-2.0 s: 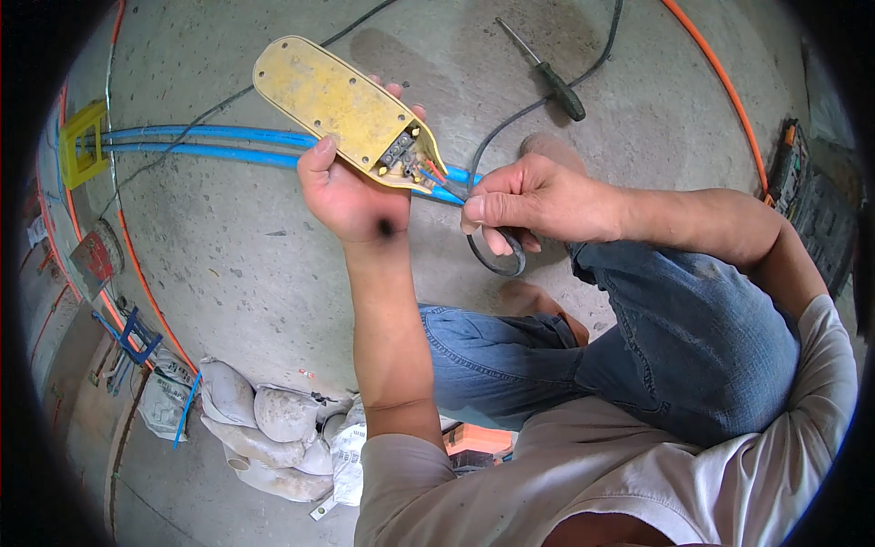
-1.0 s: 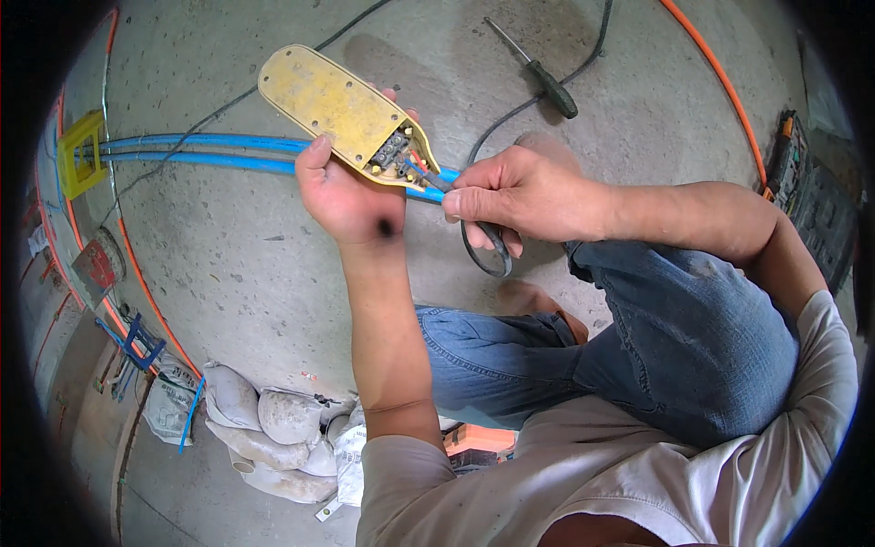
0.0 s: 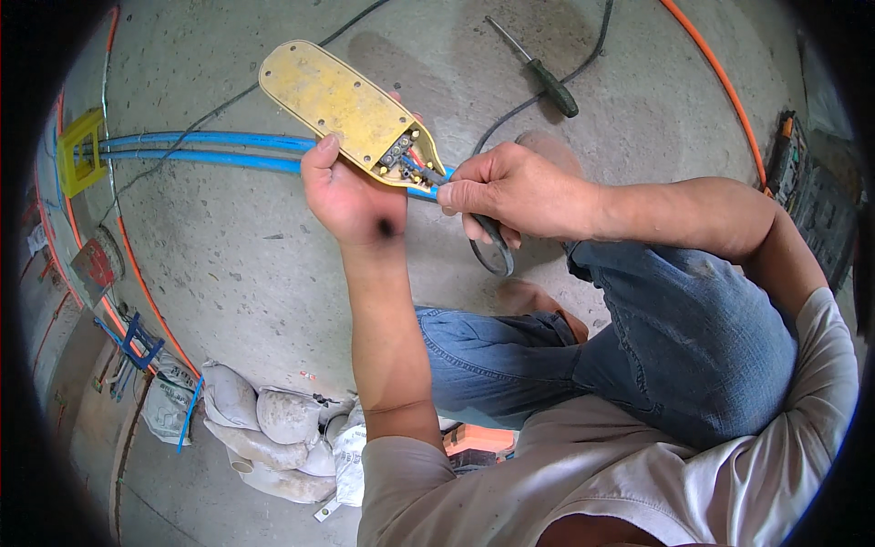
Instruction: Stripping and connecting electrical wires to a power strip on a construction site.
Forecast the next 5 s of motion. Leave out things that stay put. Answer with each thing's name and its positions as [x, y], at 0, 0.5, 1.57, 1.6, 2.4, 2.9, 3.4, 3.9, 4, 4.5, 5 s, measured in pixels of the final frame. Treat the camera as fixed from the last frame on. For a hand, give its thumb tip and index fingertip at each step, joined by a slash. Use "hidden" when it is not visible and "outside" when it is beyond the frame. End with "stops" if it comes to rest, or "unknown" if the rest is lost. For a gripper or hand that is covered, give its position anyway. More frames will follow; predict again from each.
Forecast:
yellow power strip: [347, 114] [348, 115] hidden hidden [363, 123] [366, 127] [358, 121] [392, 109] [404, 106] stops
dark gray electrical cable: [474, 212] [478, 217] [472, 221] [472, 221] [478, 213] [481, 223] [489, 229] [510, 159] [520, 146] [493, 96] [301, 97]
right hand: [440, 198]/[456, 221] [437, 199]/[455, 222] [427, 190]/[440, 218] [427, 188]/[439, 219] [427, 166]/[435, 202] [426, 180]/[441, 216] [434, 185]/[447, 220] [491, 131]/[482, 154] [510, 120]/[503, 141] [627, 125]/[623, 121] [728, 195]/[745, 201]

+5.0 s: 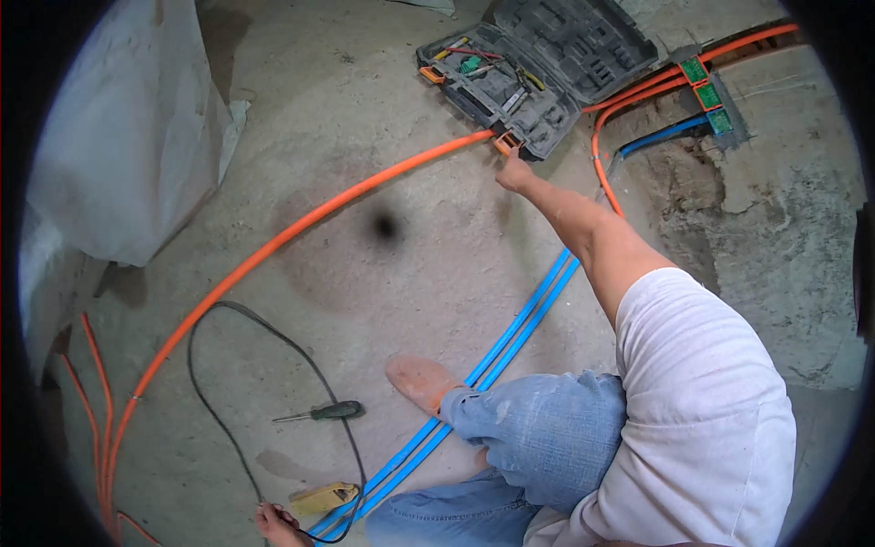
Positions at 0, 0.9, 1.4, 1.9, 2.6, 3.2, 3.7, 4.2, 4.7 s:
dark gray electrical cable: [287, 522] [259, 301] [390, 262] [390, 245] [334, 481] [374, 451] [379, 446] [395, 440] [353, 414]
yellow-handled needle-nose pliers: [526, 77] [526, 77] [520, 80] [506, 234] [504, 239] [442, 318] [382, 421] [396, 397] [394, 398]
left hand: [259, 504]/[266, 511] [368, 180]/[363, 181] [372, 187]/[367, 183] [350, 179]/[347, 182] [268, 465]/[270, 459] [326, 404]/[329, 401] [334, 409]/[337, 394] [348, 404]/[348, 394] [352, 401]/[347, 393]
right hand: [501, 176]/[516, 149] [503, 204]/[505, 197] [513, 89]/[521, 93] [516, 245]/[521, 248] [500, 249]/[503, 254] [457, 323]/[451, 320] [428, 420]/[391, 422] [419, 405]/[405, 397] [419, 402]/[404, 397]

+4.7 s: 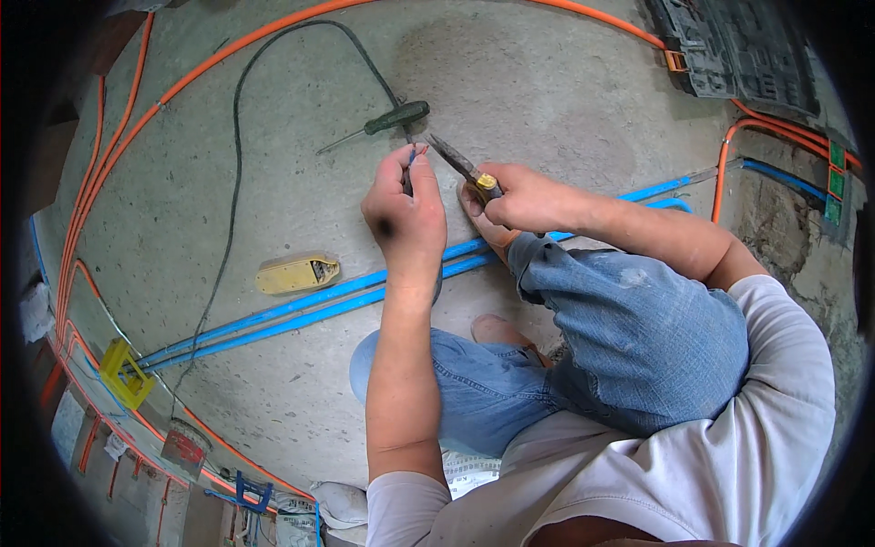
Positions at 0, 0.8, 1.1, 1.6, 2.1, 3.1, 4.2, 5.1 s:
dark gray electrical cable: [407, 182] [408, 180] [409, 179] [423, 175] [421, 176] [421, 273] [330, 318] [326, 325]
yellow-handled needle-nose pliers: [481, 181] [480, 189] [481, 189] [484, 191] [479, 193] [466, 188] [353, 243] [361, 258]
left hand: [419, 162]/[415, 153] [418, 163]/[415, 157] [420, 162]/[416, 156] [425, 174]/[424, 156] [424, 176]/[422, 160] [400, 173]/[407, 174] [332, 329]/[339, 319] [323, 334]/[332, 324]
right hand: [492, 213]/[475, 201] [493, 217]/[482, 205] [489, 215]/[480, 204] [490, 219]/[479, 213] [478, 220]/[477, 221] [480, 208]/[470, 193] [382, 248]/[380, 241] [393, 266]/[381, 261]

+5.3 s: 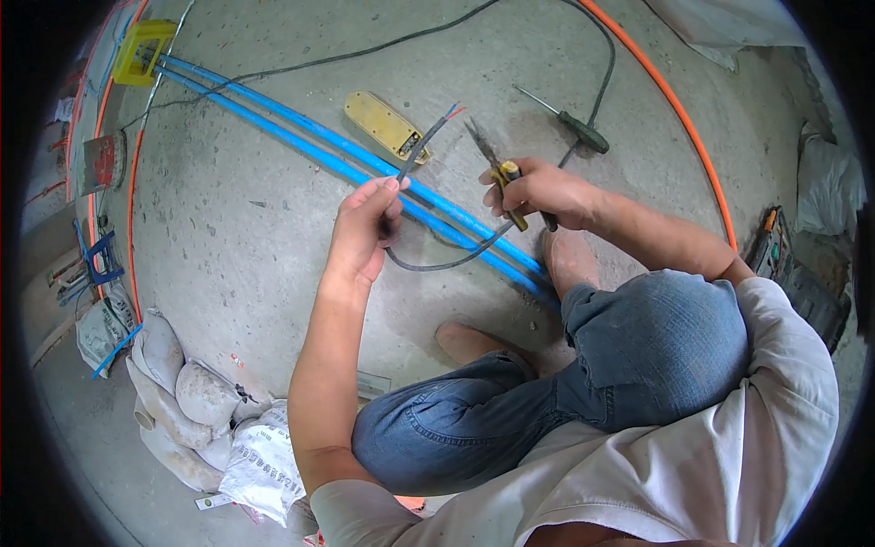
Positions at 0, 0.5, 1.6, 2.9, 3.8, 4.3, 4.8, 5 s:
dark gray electrical cable: [402, 175] [405, 176] [417, 180] [409, 186] [473, 187] stops
yellow-handled needle-nose pliers: [502, 172] [490, 198] [480, 214] [487, 205] [509, 167] stops
left hand: [394, 181]/[404, 185] [397, 184]/[410, 183] [409, 188]/[419, 188] [408, 193]/[417, 190] [466, 178]/[462, 168] [471, 178]/[466, 172] [467, 174]/[465, 171] [462, 176]/[464, 172]
right hand: [507, 203]/[485, 187] [505, 233]/[474, 218] [494, 251]/[478, 226] [497, 227]/[485, 208] [438, 171]/[442, 169] stops

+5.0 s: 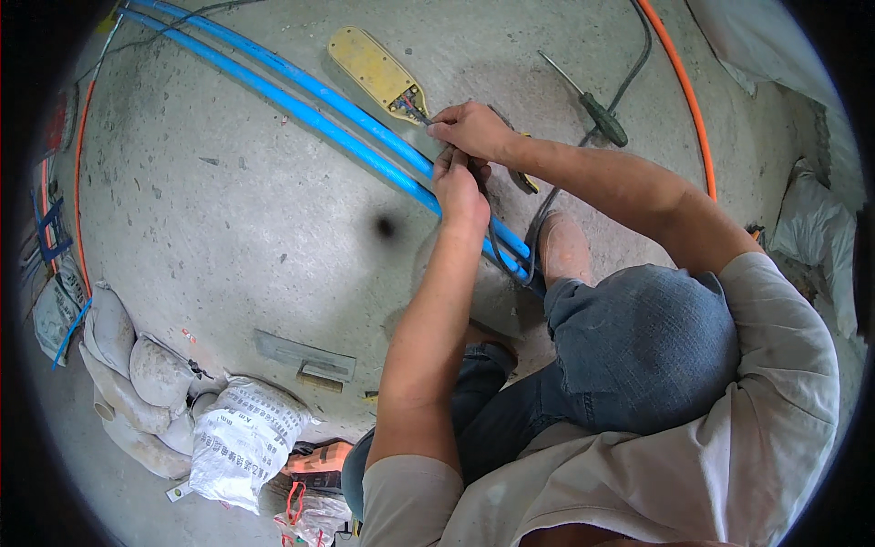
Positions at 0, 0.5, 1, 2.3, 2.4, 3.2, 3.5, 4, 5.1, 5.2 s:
dark gray electrical cable: [472, 161] [473, 156] [467, 153] [426, 165] [425, 163] [449, 167] [449, 167] [452, 176] [461, 189] [477, 188]
yellow-handled needle-nose pliers: [518, 145] [518, 145] [518, 145] [490, 193] [489, 194] [480, 176] [481, 178] [486, 184] [481, 203] [498, 202]
left hand: [462, 142]/[464, 139] [463, 142]/[468, 141] [462, 145]/[468, 141] [424, 171]/[434, 166] [423, 170]/[433, 165] [450, 176]/[450, 170] [449, 176]/[447, 180] [463, 180]/[451, 174] [458, 197]/[453, 189] [466, 199]/[464, 188]
right hand: [435, 133]/[438, 126] [443, 134]/[441, 127] [448, 137]/[441, 133] [518, 243]/[470, 206] [516, 244]/[470, 207] [505, 216]/[486, 162] [501, 219]/[485, 169] [501, 227]/[479, 181] [507, 243]/[493, 206] [514, 245]/[505, 213]

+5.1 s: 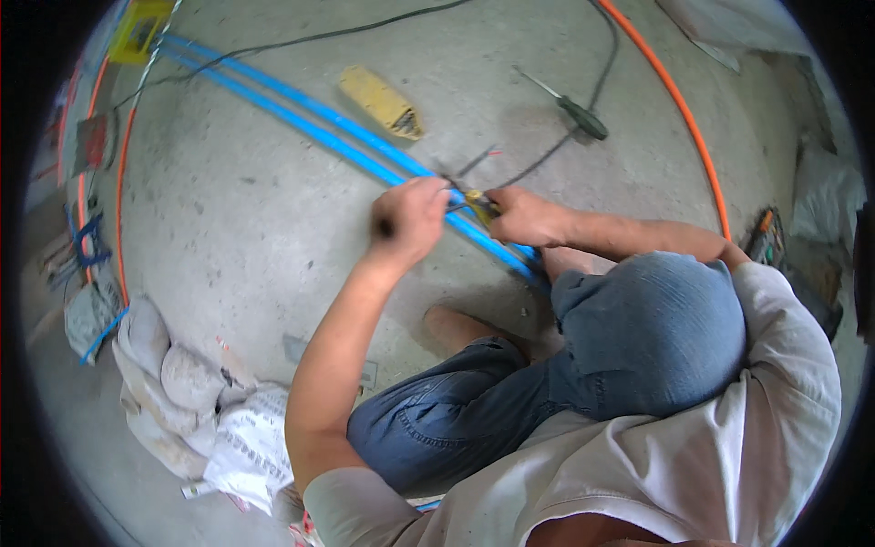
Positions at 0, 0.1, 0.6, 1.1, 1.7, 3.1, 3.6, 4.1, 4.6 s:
dark gray electrical cable: [450, 185] [465, 184] [455, 184] [457, 176] [451, 183] [450, 180] [447, 178] [426, 181] [423, 176]
yellow-handled needle-nose pliers: [474, 200] [489, 198] [489, 190] [488, 185] [476, 191] [472, 188] [471, 184] [465, 180] [463, 177]
left hand: [447, 190]/[444, 185] [456, 193]/[455, 185] [455, 189]/[448, 195] [453, 180]/[451, 184] [441, 188]/[440, 195] [445, 183]/[444, 182] [442, 181]/[441, 179] [439, 183]/[432, 175] [435, 179]/[428, 174]
right hand: [498, 232]/[488, 204] [505, 233]/[500, 210] [506, 224]/[490, 199] [504, 216]/[489, 196] [486, 221]/[467, 193] [481, 218]/[476, 207] [480, 210]/[476, 196] [484, 206]/[477, 181] [479, 206]/[458, 169]

